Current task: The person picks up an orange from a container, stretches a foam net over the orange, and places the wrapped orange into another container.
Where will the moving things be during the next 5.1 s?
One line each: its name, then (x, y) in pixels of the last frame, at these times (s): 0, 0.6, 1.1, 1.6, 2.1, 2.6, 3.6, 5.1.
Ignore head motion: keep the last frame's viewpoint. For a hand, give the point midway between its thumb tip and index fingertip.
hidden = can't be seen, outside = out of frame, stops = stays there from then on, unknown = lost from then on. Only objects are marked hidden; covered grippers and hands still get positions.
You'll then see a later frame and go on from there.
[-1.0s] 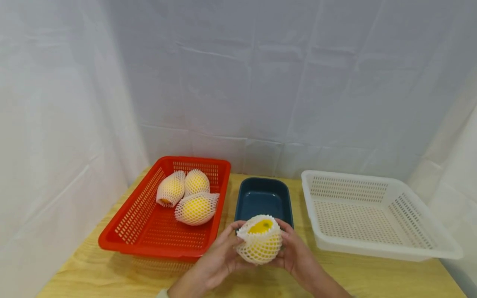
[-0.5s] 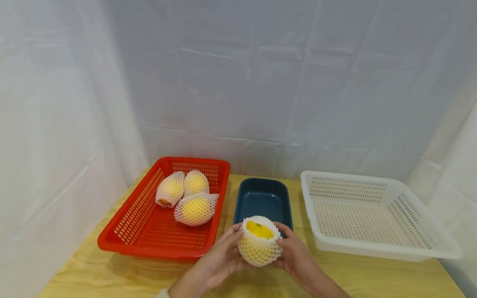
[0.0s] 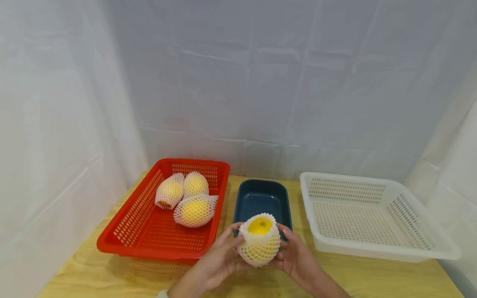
left hand: (240, 227) (239, 229) (239, 228) (240, 228) (240, 228) (242, 231) stops
right hand: (272, 223) (269, 226) (270, 227) (267, 228) (267, 228) (271, 227) (264, 234) (262, 231)

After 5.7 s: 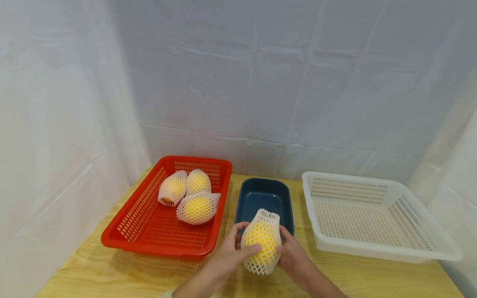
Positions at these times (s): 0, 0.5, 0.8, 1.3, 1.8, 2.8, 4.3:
yellow fruit in white foam net: (262, 242) (264, 242) (264, 242) (258, 240) (224, 209) (138, 191) (163, 220)
left hand: (249, 230) (250, 232) (248, 231) (246, 228) (215, 201) (136, 191) (167, 210)
right hand: (268, 235) (268, 235) (265, 228) (258, 227) (241, 205) (194, 228) unknown

